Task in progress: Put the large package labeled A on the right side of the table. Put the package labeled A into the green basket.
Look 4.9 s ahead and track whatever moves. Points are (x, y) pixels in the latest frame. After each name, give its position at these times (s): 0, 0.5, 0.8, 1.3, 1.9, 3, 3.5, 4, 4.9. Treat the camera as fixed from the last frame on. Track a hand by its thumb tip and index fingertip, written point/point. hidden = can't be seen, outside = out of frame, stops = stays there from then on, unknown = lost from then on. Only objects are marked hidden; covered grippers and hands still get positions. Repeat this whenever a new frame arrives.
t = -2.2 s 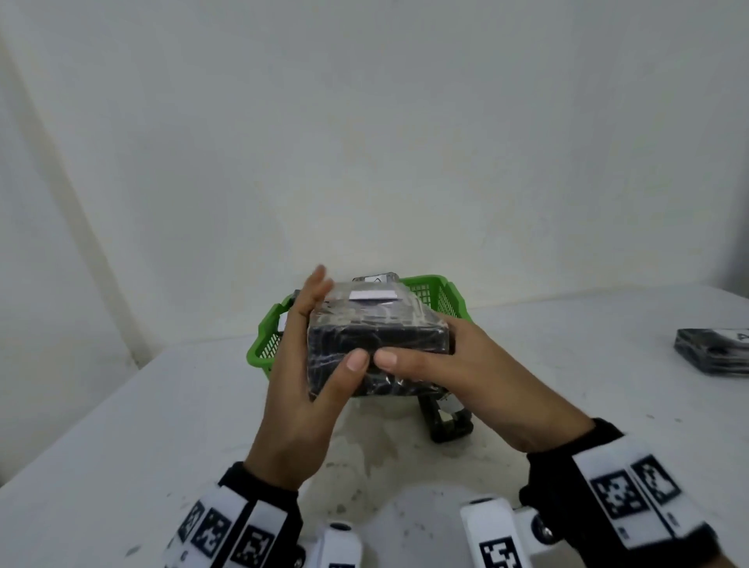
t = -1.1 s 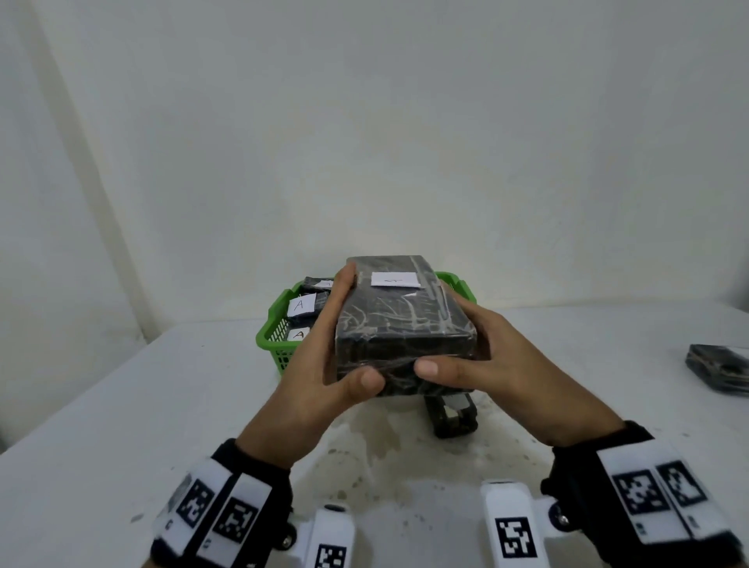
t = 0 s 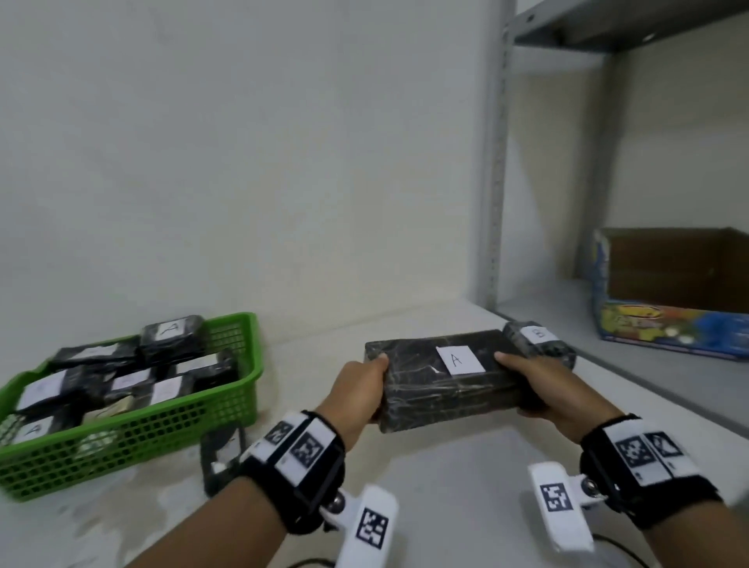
large black wrapped package labeled A: (447, 378) (454, 395) (459, 392) (471, 377) stops
small black wrapped package labeled A: (221, 457) (221, 457) (221, 457) (221, 457) (225, 435) (104, 450) (109, 462) (105, 466) (103, 466)
left hand: (384, 354)/(400, 376) (405, 370)/(401, 384) (404, 379)/(409, 400) (290, 395)/(255, 399) (221, 456)/(199, 472) (90, 487)/(92, 434) (95, 500)/(97, 447) (88, 504)/(94, 450) (88, 509)/(82, 441)
right hand: (489, 354)/(490, 368) (506, 371)/(524, 379) (508, 374)/(527, 384) (376, 395)/(396, 339) (236, 464)/(220, 432) (139, 437)/(136, 425) (104, 474)/(115, 449) (86, 484)/(112, 444) (113, 469)/(120, 441)

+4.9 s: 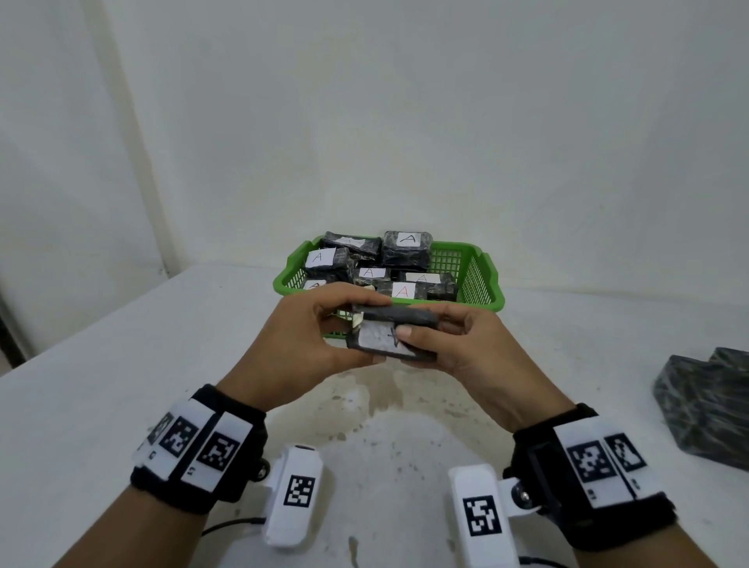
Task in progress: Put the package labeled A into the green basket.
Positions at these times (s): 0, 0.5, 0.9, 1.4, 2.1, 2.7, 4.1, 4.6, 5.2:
small black wrapped package labeled A: (392, 331) (396, 333) (389, 329) (390, 342) (392, 334) (388, 329) (384, 324) (376, 322) (383, 332)
left hand: (384, 361)/(388, 304) (387, 364)/(390, 301) (384, 352)/(383, 306) (377, 354)/(386, 315) (385, 363)/(389, 310) (384, 363)/(385, 305) (387, 346)/(392, 310) (373, 331)/(374, 280) (388, 352)/(391, 305)
right hand: (401, 337)/(401, 316) (391, 348)/(396, 318) (395, 333)/(393, 320) (396, 332)/(387, 324) (400, 330)/(394, 314) (401, 328)/(403, 305) (380, 345)/(388, 311) (380, 384)/(394, 276) (377, 331)/(375, 313)

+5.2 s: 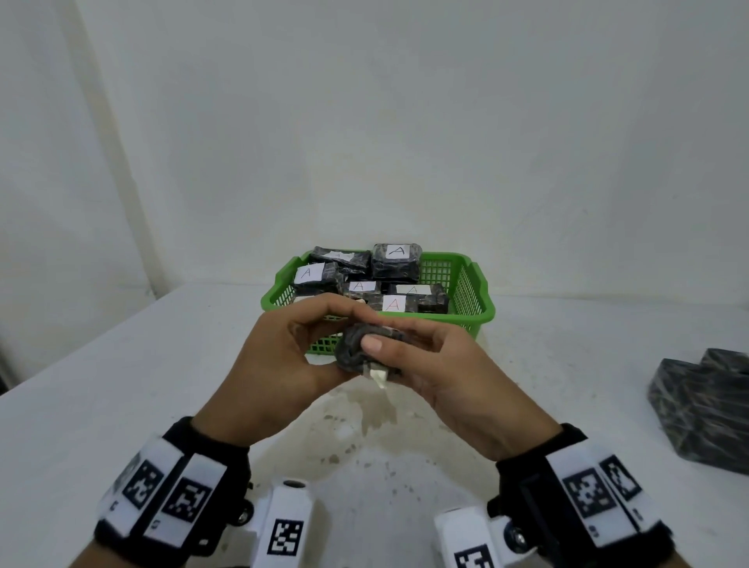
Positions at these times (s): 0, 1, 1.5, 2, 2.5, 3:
small black wrapped package labeled A: (370, 350) (384, 338) (377, 325) (363, 284) (348, 305) (346, 307)
left hand: (376, 370)/(377, 322) (371, 361)/(368, 289) (346, 313)/(346, 295) (291, 281)/(279, 276) (283, 284)/(287, 299) (283, 282)/(284, 296)
right hand: (364, 349)/(363, 330) (400, 347)/(383, 315) (390, 320)/(386, 316) (367, 277)/(374, 283) (345, 296)/(374, 304) (347, 306)/(379, 308)

